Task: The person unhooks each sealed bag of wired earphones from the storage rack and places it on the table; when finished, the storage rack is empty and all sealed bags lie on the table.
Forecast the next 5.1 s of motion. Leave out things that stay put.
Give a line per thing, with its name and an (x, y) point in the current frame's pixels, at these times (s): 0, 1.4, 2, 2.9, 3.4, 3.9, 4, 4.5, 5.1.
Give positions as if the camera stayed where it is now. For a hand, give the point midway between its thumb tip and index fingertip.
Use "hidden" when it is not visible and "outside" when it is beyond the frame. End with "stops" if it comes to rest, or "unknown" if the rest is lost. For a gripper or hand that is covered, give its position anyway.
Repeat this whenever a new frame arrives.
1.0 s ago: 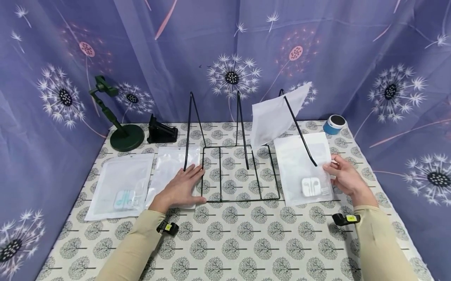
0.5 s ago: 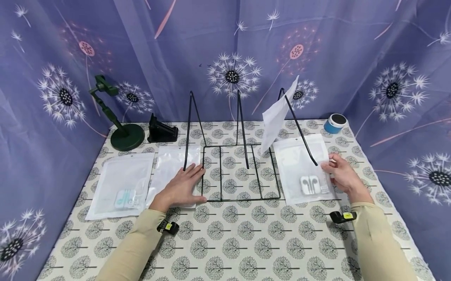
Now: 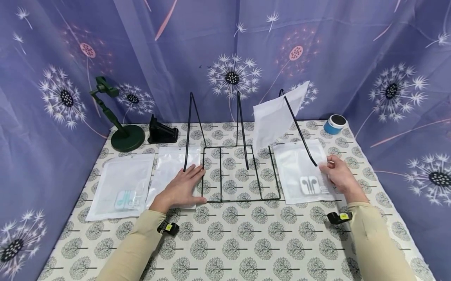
right hand: (323, 164) (324, 166) (324, 156) (315, 133) (307, 122) (304, 115) (303, 114) (295, 119) (296, 122)

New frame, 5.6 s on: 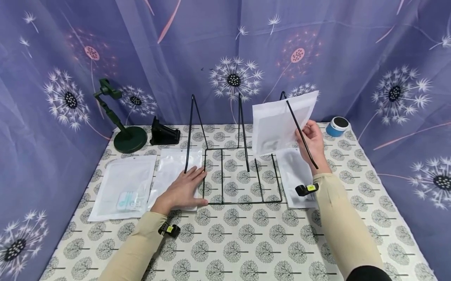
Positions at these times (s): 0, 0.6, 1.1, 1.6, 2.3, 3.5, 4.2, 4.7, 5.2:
sealed white bag of wired earphones: (282, 125) (283, 128) (285, 131) (286, 134) (288, 139) (292, 150) (296, 158) (299, 162) (302, 170)
right hand: (300, 126) (303, 130) (306, 134) (308, 138) (309, 144) (316, 155) (320, 162) (323, 166) (326, 172)

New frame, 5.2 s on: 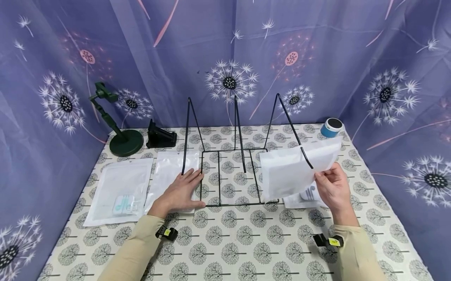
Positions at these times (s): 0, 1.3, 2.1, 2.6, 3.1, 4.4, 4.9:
sealed white bag of wired earphones: (298, 170) (305, 179) (309, 185) (314, 187) (328, 186) hidden (368, 161)
right hand: (321, 172) (327, 180) (331, 185) (335, 187) (349, 186) unknown

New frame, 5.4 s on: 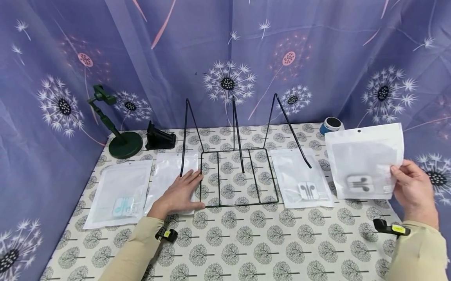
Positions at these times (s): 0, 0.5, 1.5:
sealed white bag of wired earphones: (364, 162) (358, 164) (349, 175)
right hand: (394, 165) (386, 164) (378, 171)

